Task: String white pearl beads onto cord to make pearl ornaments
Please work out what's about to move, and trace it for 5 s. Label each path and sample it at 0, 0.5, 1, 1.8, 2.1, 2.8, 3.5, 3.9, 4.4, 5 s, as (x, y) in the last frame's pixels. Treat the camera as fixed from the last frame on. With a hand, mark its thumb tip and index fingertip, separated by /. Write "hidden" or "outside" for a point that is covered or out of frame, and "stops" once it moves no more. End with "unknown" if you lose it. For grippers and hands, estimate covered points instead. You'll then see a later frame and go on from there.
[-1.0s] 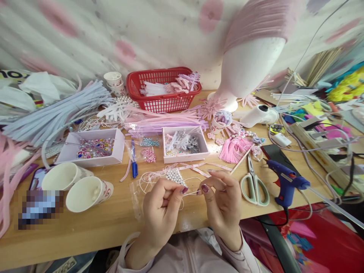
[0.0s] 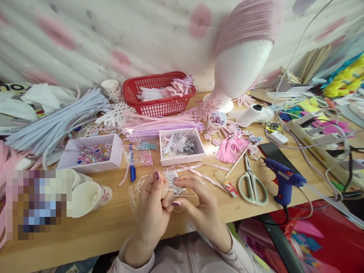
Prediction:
thin white cord: (175, 194) (180, 194) (185, 179) (186, 193) (182, 189) (180, 192) (179, 192) (183, 195) (190, 196) (191, 191)
left hand: (161, 171)/(159, 191) (169, 176)/(166, 194) (159, 175)/(155, 192) (196, 205)/(194, 209) (186, 197)/(187, 201) (180, 179)/(181, 189) (174, 182)/(178, 191) (169, 185)/(169, 192) (189, 193)/(189, 196) (188, 189)/(193, 194)
right hand: (177, 198)/(177, 188) (192, 184)/(191, 193) (208, 179)/(208, 185) (181, 190)/(175, 193) (191, 186)/(187, 191) (178, 194)/(181, 204) (183, 194)/(184, 208) (191, 195)/(192, 208) (191, 196)/(191, 204) (194, 197)/(189, 193)

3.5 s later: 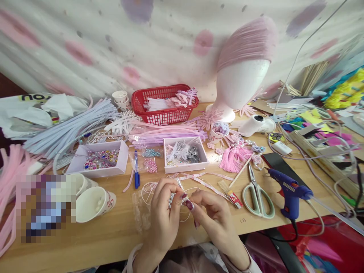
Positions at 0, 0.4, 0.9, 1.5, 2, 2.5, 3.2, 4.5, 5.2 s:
thin white cord: (184, 200) (188, 203) (194, 205) (195, 200) (195, 199) (189, 196) (187, 194) stops
left hand: (178, 189)/(182, 199) (174, 192)/(174, 199) (193, 201)/(193, 205) (192, 198)/(197, 203) (190, 195)/(191, 198) (180, 183)/(180, 195) (186, 190)/(184, 188) (188, 190)/(187, 188) (187, 187)/(186, 188)
right hand: (187, 202)/(188, 216) (195, 203)/(196, 217) (195, 205)/(195, 213) (199, 205)/(193, 202) (199, 198)/(197, 202) (193, 202)/(192, 205) (189, 199)/(190, 203) (192, 198)/(191, 201) (193, 197)/(193, 203)

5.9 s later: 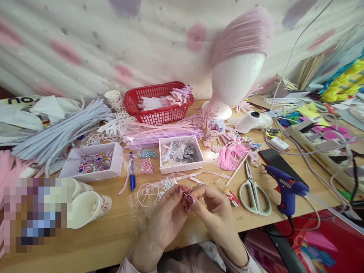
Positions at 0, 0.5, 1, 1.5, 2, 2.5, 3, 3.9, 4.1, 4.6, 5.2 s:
left hand: (183, 188)/(183, 190) (183, 189)/(183, 189) (184, 189)/(186, 190) (184, 190)/(186, 189) (185, 191)/(186, 190) (185, 192)/(186, 192) (181, 189)/(181, 190) (178, 189)/(181, 198) (174, 191)/(179, 197) (176, 194)/(180, 206) (154, 186)/(158, 189)
right hand: (189, 198)/(190, 205) (188, 196)/(188, 204) (190, 196)/(189, 201) (190, 197)/(188, 201) (189, 197)/(187, 201) (189, 198)/(187, 203) (186, 197)/(182, 196) (185, 198)/(182, 200) (185, 199)/(181, 201) (190, 200)/(186, 198) (208, 193)/(203, 194)

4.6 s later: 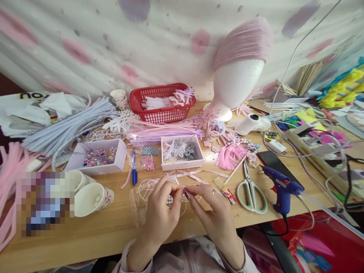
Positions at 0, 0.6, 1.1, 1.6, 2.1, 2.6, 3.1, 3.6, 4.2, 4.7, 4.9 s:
thin white cord: (184, 190) (182, 186) (170, 181) (173, 185) (211, 195) (235, 181) (238, 178) (249, 182) (213, 181) (181, 185) (165, 191)
left hand: (177, 188)/(180, 199) (156, 180)/(160, 183) (125, 183)/(131, 186) (129, 194)/(134, 197) (161, 185)/(164, 180) (239, 192)/(223, 189) (244, 193)/(223, 192) (245, 208)/(222, 203) (192, 193)/(188, 196) (167, 191)/(168, 196) (166, 191)/(167, 195)
right hand: (190, 194)/(186, 192) (207, 188)/(202, 189) (234, 158)/(233, 160) (305, 120)/(314, 132) (290, 135)/(296, 142) (254, 148)/(251, 156) (250, 146)/(248, 157) (296, 129)/(283, 135) (275, 134)/(275, 139) (229, 169)/(233, 160) (255, 192)/(257, 197)

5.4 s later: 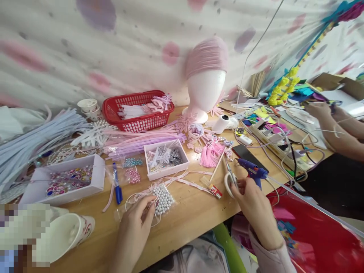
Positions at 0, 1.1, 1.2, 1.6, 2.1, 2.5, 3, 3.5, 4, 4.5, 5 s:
thin white cord: (152, 201) (144, 210) (144, 207) (146, 208) (142, 209) (127, 208) (146, 198) (174, 195) (163, 184) (175, 191) (194, 209)
pale green-handled scissors: (231, 178) (180, 241) (179, 238) (174, 230) (179, 228) (233, 192) (228, 183) (232, 181) stops
left hand: (152, 204)/(157, 201) (141, 211)/(141, 205) (141, 209)/(139, 206) (142, 209)/(141, 210) (137, 209)/(135, 211) (116, 208)/(117, 202) (144, 200)/(148, 203) (163, 195)/(167, 200) (123, 181)/(118, 187) (124, 168)/(111, 177) (149, 150)/(138, 168)
right hand: (230, 184)/(237, 187) (192, 262)/(172, 246) (191, 254)/(173, 246) (178, 240)/(161, 228) (176, 250)/(172, 232) (229, 199)/(228, 190) (229, 183)/(228, 179) (183, 204)/(184, 172) (198, 175)/(196, 191) (202, 176)/(196, 175) (216, 176)/(210, 161)

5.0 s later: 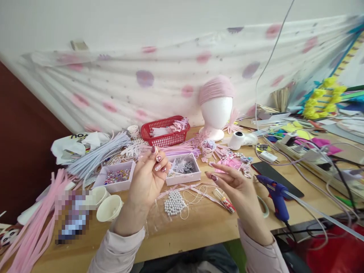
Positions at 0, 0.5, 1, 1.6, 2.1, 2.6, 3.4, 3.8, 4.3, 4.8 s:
thin white cord: (191, 193) (188, 189) (184, 188) (187, 190) (179, 189) (177, 187) (166, 183) (157, 181) (160, 187) (171, 184)
left hand: (163, 149)/(156, 157) (179, 149)/(170, 158) (150, 169)/(147, 173) (183, 180)/(184, 180) (149, 171)/(157, 169) (161, 175)/(170, 173) (158, 180)/(165, 176) (156, 180)/(157, 184) (153, 185)/(157, 183) (158, 184)/(171, 182)
right hand: (212, 175)/(212, 167) (191, 194)/(183, 195) (214, 188)/(216, 207) (197, 194)/(202, 210) (209, 199)/(213, 215) (194, 189)/(192, 180) (164, 188)/(168, 192) unknown

